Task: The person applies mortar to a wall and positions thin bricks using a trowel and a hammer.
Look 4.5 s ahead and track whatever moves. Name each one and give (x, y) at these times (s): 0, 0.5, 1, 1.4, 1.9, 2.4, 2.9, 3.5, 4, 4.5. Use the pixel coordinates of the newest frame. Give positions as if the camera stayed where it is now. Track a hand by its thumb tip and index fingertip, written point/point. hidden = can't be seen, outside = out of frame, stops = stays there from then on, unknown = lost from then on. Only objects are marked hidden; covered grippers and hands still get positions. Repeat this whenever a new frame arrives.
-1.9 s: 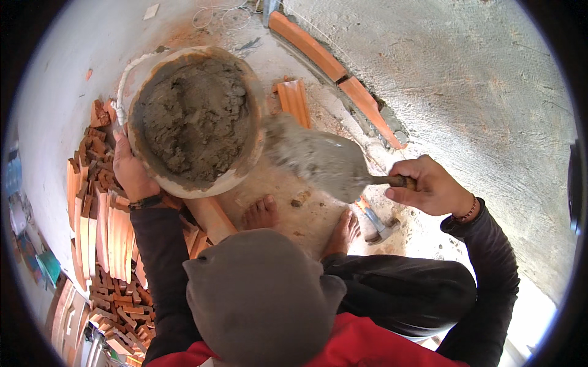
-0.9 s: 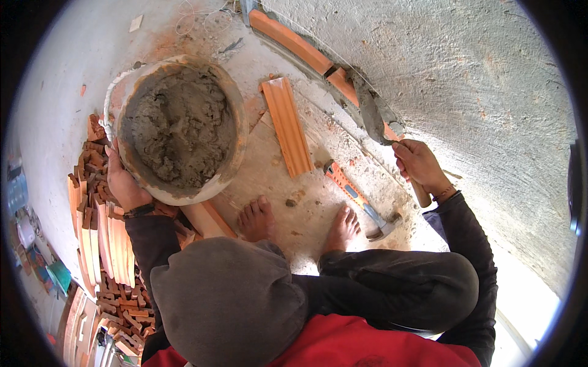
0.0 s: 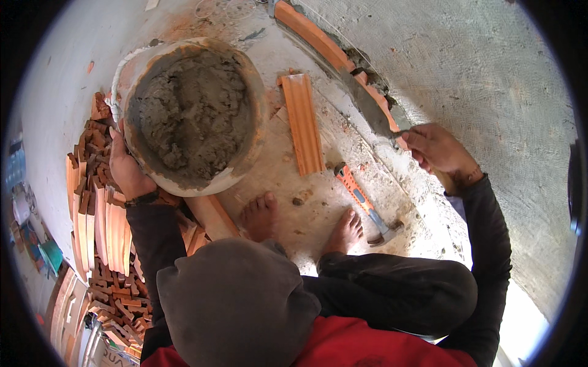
white mortar bucket: (193, 117) (193, 116) (194, 116) (194, 116) (195, 116) (196, 115) (197, 115) (193, 117) (203, 108) (198, 113)
wooden-handled trowel: (386, 127) (410, 131) (410, 118) (409, 117) (408, 116) (407, 120) (410, 120) (406, 123) (209, 72) (223, 139)
right hand: (404, 134)/(413, 150) (405, 168)/(413, 153) (401, 153)/(408, 140) (398, 150)/(405, 137) (400, 152)/(406, 139) (398, 155)/(405, 142) (402, 156)/(407, 143) (396, 164)/(402, 150) (269, 91)/(263, 74) (257, 142)/(273, 126)

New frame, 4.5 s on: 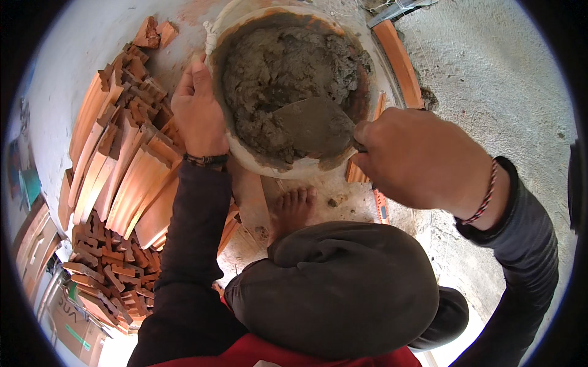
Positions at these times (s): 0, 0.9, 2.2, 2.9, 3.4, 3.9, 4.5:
white mortar bucket: (289, 87) (280, 91) (279, 92) (277, 92) (275, 92) stops
wooden-handled trowel: (331, 130) (434, 152) (444, 132) (443, 132) (441, 135) (403, 140) (420, 152)
left hand: (196, 62)/(209, 55) (185, 69)/(204, 56) stops
right hand: (372, 150)/(385, 141) (448, 171)/(450, 183) (427, 164)/(435, 155) (425, 163)/(434, 155) (426, 167)/(434, 158) (406, 162)/(401, 172) (436, 171)/(426, 179)

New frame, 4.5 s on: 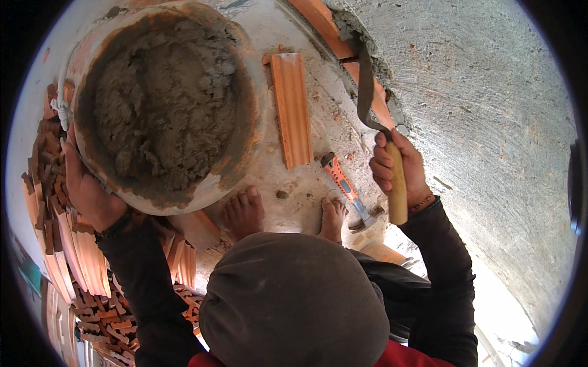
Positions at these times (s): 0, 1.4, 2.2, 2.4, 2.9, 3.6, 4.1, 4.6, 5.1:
wooden-handled trowel: (367, 110) (397, 95) (398, 104) (400, 96) (398, 92) (387, 70) (376, 64) (374, 57) (377, 53)
right hand: (394, 128)/(383, 142) (387, 135)/(392, 123) (386, 144)/(391, 132) (390, 135)/(395, 125) (387, 133)/(392, 121) (373, 111)/(382, 101) (366, 104)/(373, 96) (364, 100)/(372, 90) (366, 97)/(374, 82)

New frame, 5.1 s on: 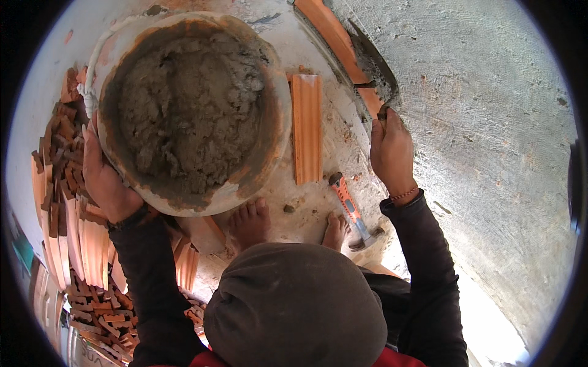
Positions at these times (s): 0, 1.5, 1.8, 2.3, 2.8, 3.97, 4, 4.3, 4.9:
wooden-handled trowel: (390, 81) (231, 135) (258, 150) (382, 96) (383, 81) (377, 66) (374, 66) (378, 60) (370, 65)
right hand: (377, 121)/(385, 108) (285, 158)/(301, 141) (319, 189)/(335, 179) (402, 112)/(410, 130) (374, 132)/(381, 115) (367, 110)/(375, 96) (365, 110)/(375, 95) (368, 105)/(377, 92) (361, 110)/(372, 96)

